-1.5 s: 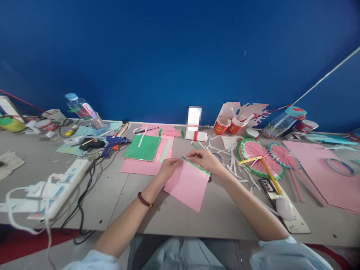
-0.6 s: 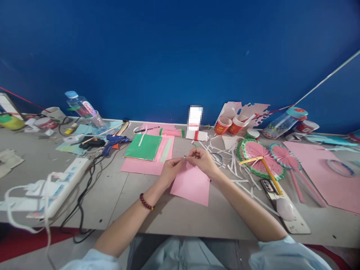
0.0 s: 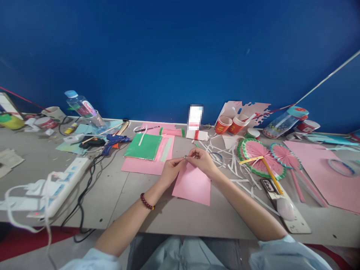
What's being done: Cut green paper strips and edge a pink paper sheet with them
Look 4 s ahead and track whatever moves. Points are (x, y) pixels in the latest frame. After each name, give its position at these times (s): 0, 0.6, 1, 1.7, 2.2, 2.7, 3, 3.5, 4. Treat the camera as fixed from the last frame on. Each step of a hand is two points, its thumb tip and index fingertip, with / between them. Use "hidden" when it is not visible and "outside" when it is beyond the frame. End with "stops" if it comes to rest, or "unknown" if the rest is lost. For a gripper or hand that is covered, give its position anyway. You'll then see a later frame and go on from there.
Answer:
left hand: (187, 160)/(189, 158) (187, 161)/(190, 158) (187, 161)/(190, 158) (187, 161)/(190, 159) (183, 159)/(183, 164) (181, 156)/(177, 165) (182, 157)/(181, 163) stops

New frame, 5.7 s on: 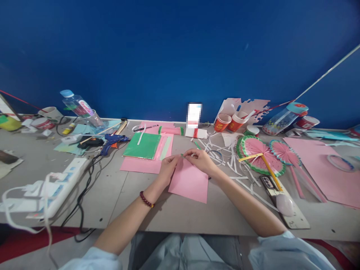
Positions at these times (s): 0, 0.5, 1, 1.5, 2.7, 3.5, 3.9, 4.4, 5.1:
left hand: (182, 156)/(178, 164) (182, 157)/(183, 160) (181, 157)/(183, 160) (181, 155)/(178, 165) (182, 157)/(181, 151) (183, 156)/(180, 149) (184, 157)/(176, 167) stops

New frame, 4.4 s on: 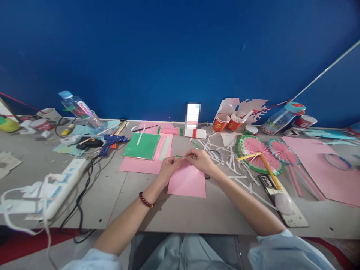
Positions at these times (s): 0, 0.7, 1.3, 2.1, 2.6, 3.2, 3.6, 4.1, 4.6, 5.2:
pink paper sheet with green edge: (187, 176) (186, 175) (186, 176) (188, 176) (187, 176) (186, 175) (188, 175) (190, 181) (192, 183) (192, 180)
left hand: (185, 158)/(176, 167) (183, 156)/(176, 165) (186, 158)/(181, 165) (183, 157)/(184, 159) (184, 157)/(185, 158) (183, 157)/(184, 159) (183, 157)/(182, 160) (177, 152)/(184, 166) (187, 167)/(171, 172) (186, 165)/(174, 173)
right hand: (187, 158)/(185, 159) (187, 157)/(185, 155) (188, 157)/(184, 159) (190, 156)/(184, 157) (189, 156)/(184, 156) (189, 156)/(186, 158) (192, 155)/(188, 156) (192, 158)/(188, 160) (191, 160)/(185, 161) (193, 153)/(189, 153)

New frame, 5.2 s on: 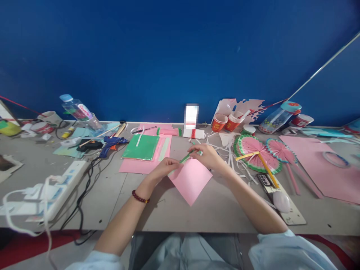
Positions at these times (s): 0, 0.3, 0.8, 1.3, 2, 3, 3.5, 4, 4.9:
pink paper sheet with green edge: (191, 179) (191, 180) (191, 180) (189, 183) (188, 185) (186, 169) (185, 169) (185, 169) (189, 169)
left hand: (185, 165)/(173, 173) (184, 166)/(173, 174) (185, 164)/(175, 173) (181, 165)/(181, 170) (183, 165)/(174, 172) (182, 157)/(183, 157) (181, 160)/(181, 162) (180, 160)/(182, 162) (180, 156)/(179, 162)
right hand: (192, 153)/(188, 153) (192, 154)/(188, 153) (190, 157)/(186, 156) (188, 158)/(184, 158) (188, 159)/(184, 160) (182, 159)/(179, 156) (185, 157)/(182, 159) (185, 157)/(182, 160) (191, 152)/(190, 154)

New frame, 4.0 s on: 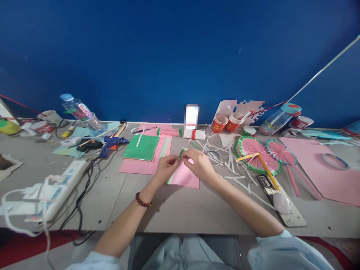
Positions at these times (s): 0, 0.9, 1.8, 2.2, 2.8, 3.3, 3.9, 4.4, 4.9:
pink paper sheet with green edge: (185, 170) (190, 170) (193, 175) (193, 177) (196, 170) (194, 171) (197, 168) (199, 166) (199, 164)
left hand: (181, 160)/(182, 162) (180, 156)/(179, 162) (181, 157)/(175, 165) (180, 158)/(171, 166) (181, 158)/(175, 166) (182, 159)/(175, 169) (186, 161)/(178, 171) (186, 162)/(179, 173) (186, 162)/(176, 171)
right hand: (185, 158)/(182, 161) (192, 153)/(191, 155) (189, 157)/(188, 159) (188, 157)/(187, 159) (192, 151)/(191, 153) (191, 152)/(190, 154) (194, 148)/(194, 151) (196, 146)/(195, 148) (197, 144)/(196, 146)

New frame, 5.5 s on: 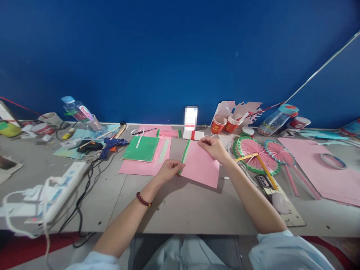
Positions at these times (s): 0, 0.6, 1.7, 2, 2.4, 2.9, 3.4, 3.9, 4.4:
pink paper sheet with green edge: (201, 164) (204, 162) (189, 166) (193, 181) (192, 193) (190, 185) stops
pale green paper strip: (164, 151) (164, 151) (164, 151) (164, 151) (164, 151) (166, 145) (167, 146) (169, 147) (170, 147)
left hand: (187, 164)/(178, 173) (189, 171)/(186, 174) (179, 160)/(179, 160) (185, 167)/(186, 167) (190, 174)/(190, 174) (167, 156)/(168, 156) (161, 156)/(164, 159) (163, 154)/(166, 151) (163, 154)/(167, 150)
right hand: (199, 143)/(199, 145) (201, 142)/(200, 143) (214, 141)/(208, 140) (215, 139)/(210, 138) (213, 139)/(210, 138) (212, 142)/(208, 141) (211, 141)/(207, 141) (212, 141)/(208, 140) (213, 152)/(210, 153)

